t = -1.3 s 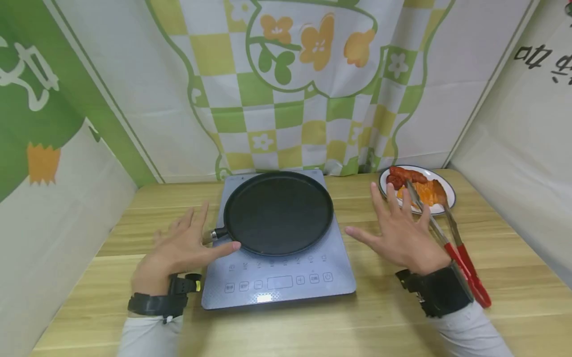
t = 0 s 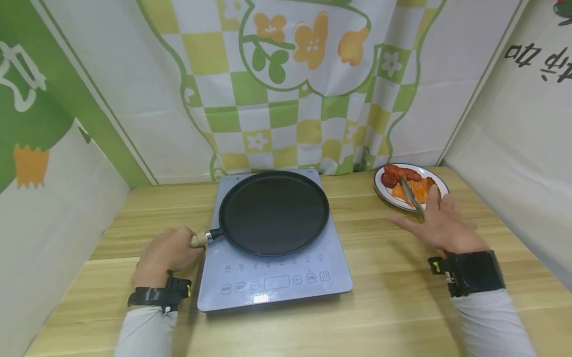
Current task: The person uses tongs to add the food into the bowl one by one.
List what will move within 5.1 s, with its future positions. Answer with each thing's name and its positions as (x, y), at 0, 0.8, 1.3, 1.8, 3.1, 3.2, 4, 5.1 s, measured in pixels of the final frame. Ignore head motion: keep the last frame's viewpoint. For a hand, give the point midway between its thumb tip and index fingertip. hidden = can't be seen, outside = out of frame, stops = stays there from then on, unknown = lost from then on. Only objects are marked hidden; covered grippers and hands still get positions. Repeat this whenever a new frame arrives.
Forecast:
metal tongs with red handles: (419, 207) (419, 207) (439, 227) (440, 228) (450, 227) (452, 225) (458, 217) (444, 201)
right hand: (404, 201) (420, 218) (424, 239) (426, 241) (432, 234) (434, 232) (444, 222) (431, 207)

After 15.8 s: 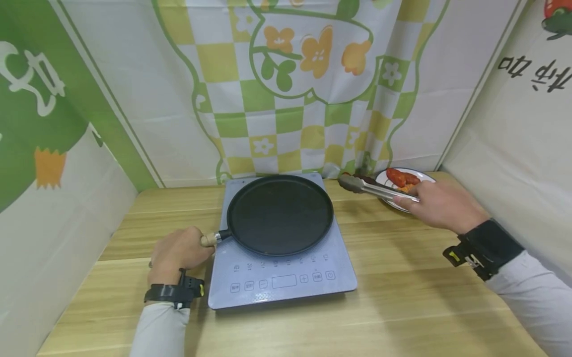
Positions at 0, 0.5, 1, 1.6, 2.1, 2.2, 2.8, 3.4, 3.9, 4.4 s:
metal tongs with red handles: (413, 199) (404, 201) (395, 204) (389, 203) (383, 203) (382, 203) (371, 205) (373, 208) (375, 212) (376, 215)
red tomato slice: (347, 178) (336, 182) (327, 186) (321, 190) (318, 192) (317, 192) (311, 198) stops
right hand: (388, 200) (379, 202) (372, 207) (367, 208) (364, 208) (364, 208) (357, 211) (359, 215) (357, 216) (354, 217)

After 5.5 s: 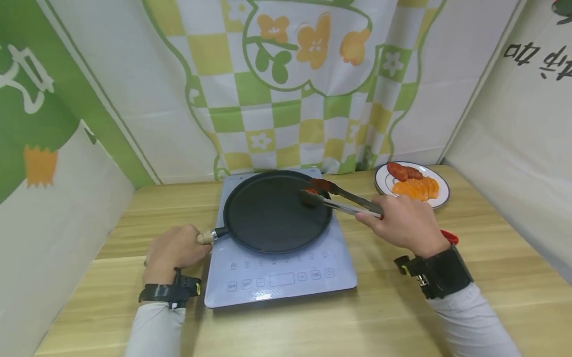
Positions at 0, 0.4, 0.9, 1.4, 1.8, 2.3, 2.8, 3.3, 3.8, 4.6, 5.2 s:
metal tongs with red handles: (378, 211) (382, 209) (384, 209) (383, 209) (383, 210) (388, 207) (394, 205) (400, 203) (405, 201) (413, 200) (418, 198)
right hand: (355, 214) (358, 211) (362, 213) (361, 214) (360, 212) (363, 211) (369, 206) (376, 205) (379, 201) (387, 199) (392, 196)

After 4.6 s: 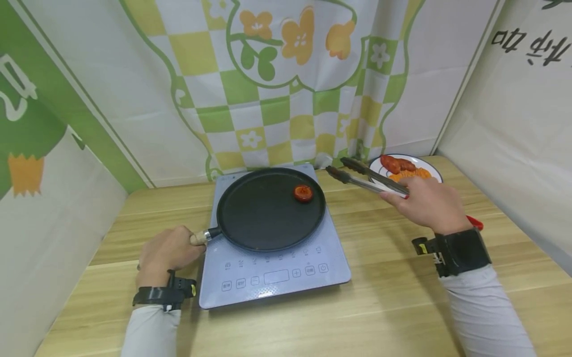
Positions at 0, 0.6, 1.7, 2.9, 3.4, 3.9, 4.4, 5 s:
metal tongs with red handles: (403, 192) (408, 191) (417, 189) (433, 190) (440, 191) (443, 194) (446, 196) (448, 199)
right hand: (378, 192) (383, 189) (392, 189) (408, 192) (414, 195) (417, 194) (419, 199) (421, 199)

